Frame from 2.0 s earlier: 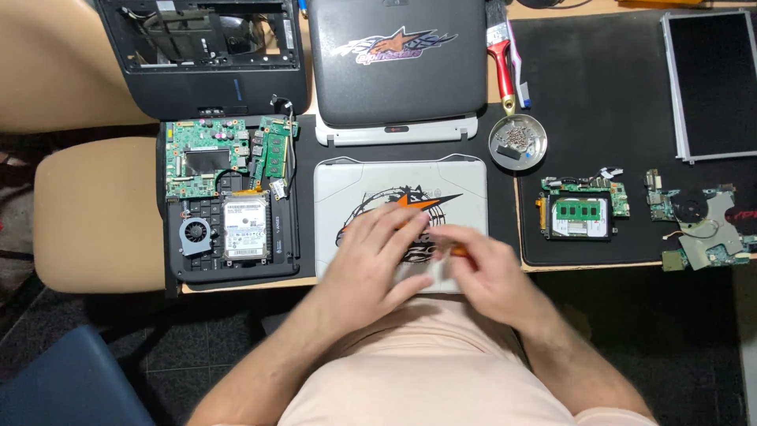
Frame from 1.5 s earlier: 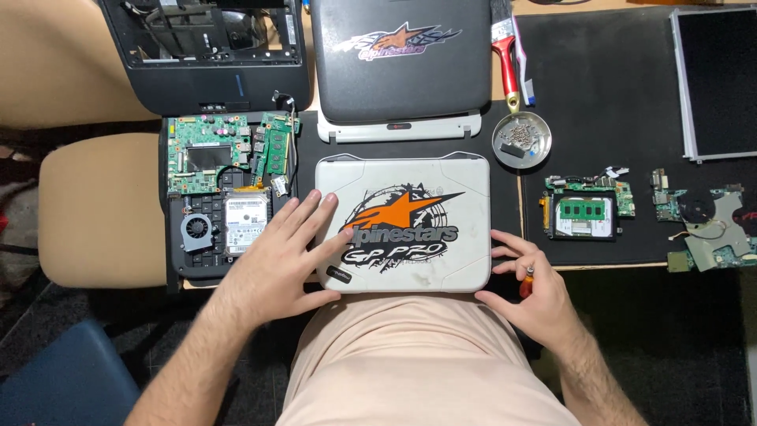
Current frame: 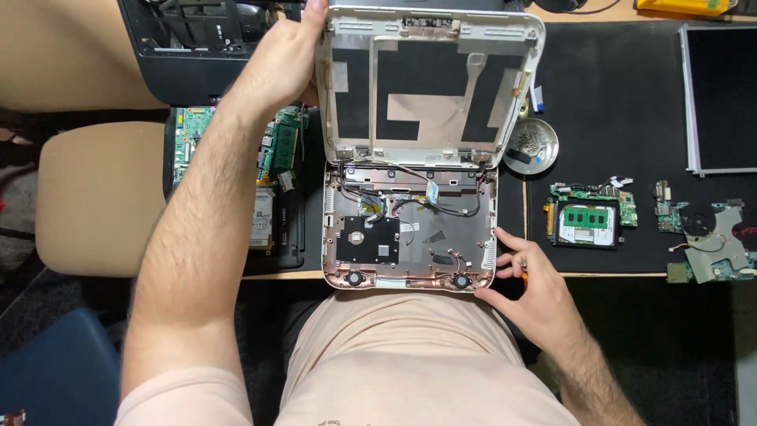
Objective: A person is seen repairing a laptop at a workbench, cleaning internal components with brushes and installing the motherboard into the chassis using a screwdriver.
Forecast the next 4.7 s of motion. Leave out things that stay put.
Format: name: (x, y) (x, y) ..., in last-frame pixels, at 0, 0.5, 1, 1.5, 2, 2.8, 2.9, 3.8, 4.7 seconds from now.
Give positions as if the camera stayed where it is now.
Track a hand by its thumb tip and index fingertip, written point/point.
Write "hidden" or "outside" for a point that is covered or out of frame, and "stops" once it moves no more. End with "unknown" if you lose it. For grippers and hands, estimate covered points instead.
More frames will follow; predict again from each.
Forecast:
orange-handled screwdriver: (524, 276) (517, 270) (516, 269) (514, 267) (585, 208) (593, 138) stops
left hand: outside/(334, 78) (408, 110)/(401, 57) (408, 112)/(404, 71) (402, 229)/(388, 176) (405, 296)/(371, 216) (405, 290)/(360, 212) (406, 290)/(361, 211) (385, 276)/(336, 223) (280, 268)/(211, 256)
right hand: (478, 291)/(509, 275) (476, 298)/(493, 234) (476, 296)/(492, 233) (475, 291)/(492, 229) (552, 211)/(563, 181) (490, 228)/(498, 195) (492, 233)/(497, 204) (494, 230)/(513, 205) (509, 241)/(526, 235)

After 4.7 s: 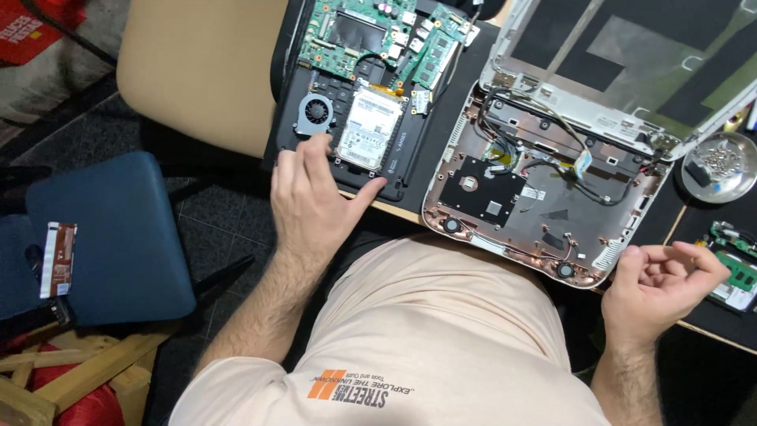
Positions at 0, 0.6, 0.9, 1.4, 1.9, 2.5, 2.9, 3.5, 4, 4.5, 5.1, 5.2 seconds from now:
green motherboard with black centre patch: (357, 32) (357, 32) (357, 32) (357, 32) (357, 32) (363, 30) (360, 20) (538, 218) (546, 239) (526, 243) (515, 213) (505, 213)
left hand: (383, 181)/(327, 139) (388, 171)/(331, 126) (374, 167)/(326, 130) (389, 180)/(329, 141) (383, 171)/(338, 136) (360, 54)/outside (358, 56)/outside (507, 240)/(485, 192) (525, 249)/(513, 158) (505, 205)/(512, 189) (487, 259)/(518, 182) (483, 261)/(512, 183)
right hand: (641, 249)/(676, 251) (629, 249)/(659, 249) (626, 248)/(650, 247) (624, 245)/(642, 245) (625, 245)/(639, 244) (625, 245)/(639, 246) (619, 243)/(633, 243) (684, 277)/(633, 218) (608, 263)/(604, 240) (576, 265)/(575, 229) (511, 267)/(549, 204) (503, 266)/(540, 204)

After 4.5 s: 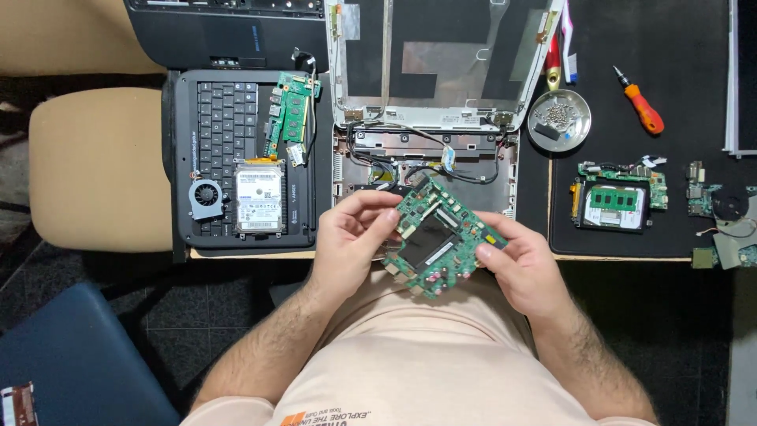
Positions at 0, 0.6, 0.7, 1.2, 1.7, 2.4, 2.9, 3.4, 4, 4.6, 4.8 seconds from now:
green motherboard with black centre patch: (435, 239) (411, 217) (403, 220) (314, 220) (321, 225) (329, 223) (343, 212) (362, 200) (361, 199) (367, 198) (368, 198)
left hand: (393, 215)/(396, 199) (399, 268)/(385, 194) (396, 270)/(381, 197) (309, 264)/(281, 208) (310, 273)/(299, 213) (319, 268)/(314, 212) (331, 257)/(329, 205) (349, 245)/(347, 196) (350, 242)/(347, 198) stops
right hand: (476, 243)/(467, 212) (422, 266)/(433, 200) (416, 268)/(426, 202) (413, 188)/(405, 166) (374, 170)/(385, 158) (390, 162)/(384, 156) (386, 144)/(385, 141) (389, 141)/(382, 130) (429, 165)/(423, 160) (423, 166)/(430, 166) (423, 161)/(431, 161)

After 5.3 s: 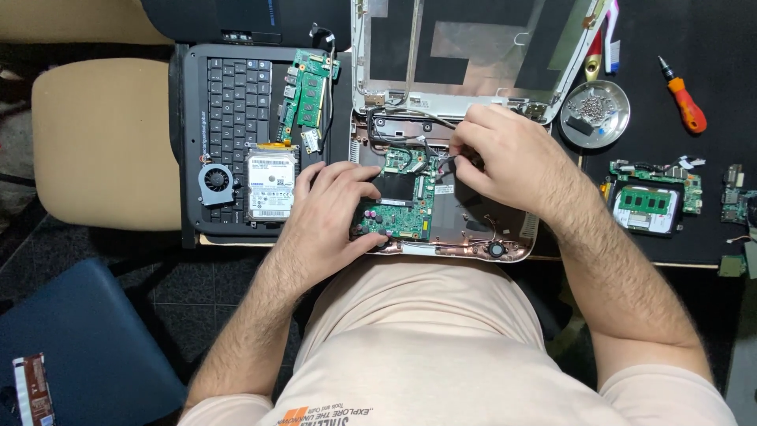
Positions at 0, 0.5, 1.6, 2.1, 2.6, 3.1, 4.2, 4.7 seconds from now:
orange-handled screwdriver: (683, 98) (683, 98) (683, 98) (683, 98) (683, 98) (683, 98) (686, 115) (506, 209)
left hand: (379, 237)/(377, 198) (387, 238)/(379, 201) (387, 229)/(387, 176) (387, 229)/(389, 179) (405, 225)/(395, 185) (430, 227)/(411, 185) (434, 233)/(399, 182) (438, 233)/(417, 181)
right hand: (458, 157)/(466, 153) (457, 159)/(465, 155) (437, 244)/(443, 210) (431, 252)/(431, 218) (431, 249)/(430, 221) (432, 250)/(431, 221) (692, 124)/(681, 102) (506, 208)/(494, 193)

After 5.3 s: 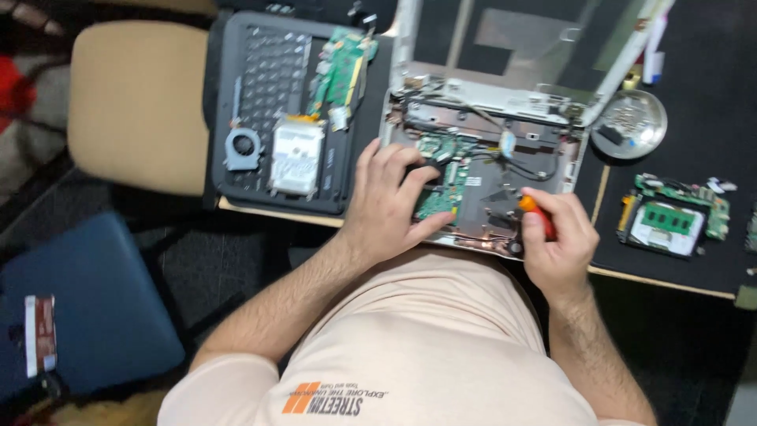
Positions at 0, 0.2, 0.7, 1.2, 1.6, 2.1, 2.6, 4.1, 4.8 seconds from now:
orange-handled screwdriver: (533, 212) (538, 211) (604, 215) (629, 154) (656, 179) (694, 148) (690, 138) (727, 146) (608, 175)
left hand: (455, 216)/(434, 174) (454, 215)/(433, 171) (442, 219)/(426, 182) (449, 221)/(431, 178) (446, 218)/(429, 178) (445, 214)/(430, 182) (445, 214)/(429, 183) (444, 208)/(432, 181) (467, 210)/(460, 188)
right hand: (532, 211)/(525, 189) (538, 207)/(543, 192) (595, 210)/(591, 211) (605, 167)/(627, 161) (619, 177)/(631, 183) (657, 146)/(689, 137) (654, 139)/(687, 129) (682, 144)/(729, 139) (592, 169)/(614, 166)

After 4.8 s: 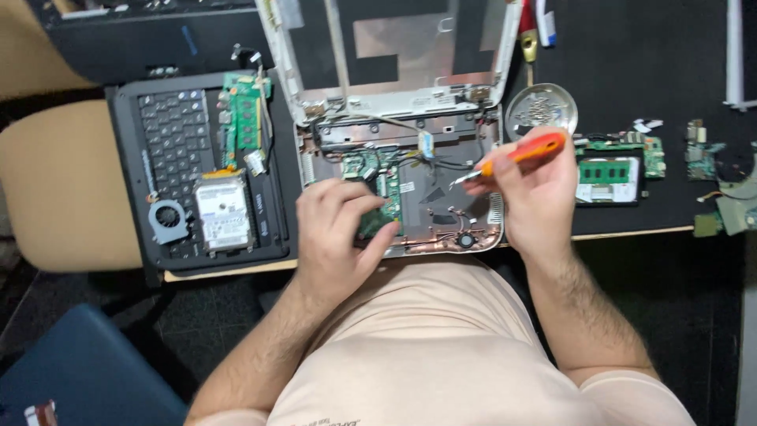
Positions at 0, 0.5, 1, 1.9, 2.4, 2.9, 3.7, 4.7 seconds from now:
orange-handled screwdriver: (513, 157) (461, 187) (461, 193) (431, 204) (417, 218) (403, 225) (389, 235) (372, 240)
left hand: (397, 223)/(383, 204) (398, 211)/(399, 210) (393, 208)/(393, 210) (392, 209)/(389, 216) (379, 249)/(371, 237) (386, 255)/(380, 240) (388, 255)/(381, 241) (387, 255)/(377, 247)
right hand: (502, 152)/(527, 140) (439, 192)/(468, 170) (439, 199)/(471, 176) (407, 221)/(457, 186) (403, 230)/(431, 199) (390, 230)/(406, 212) (391, 238)/(387, 231) (376, 243)/(364, 240)

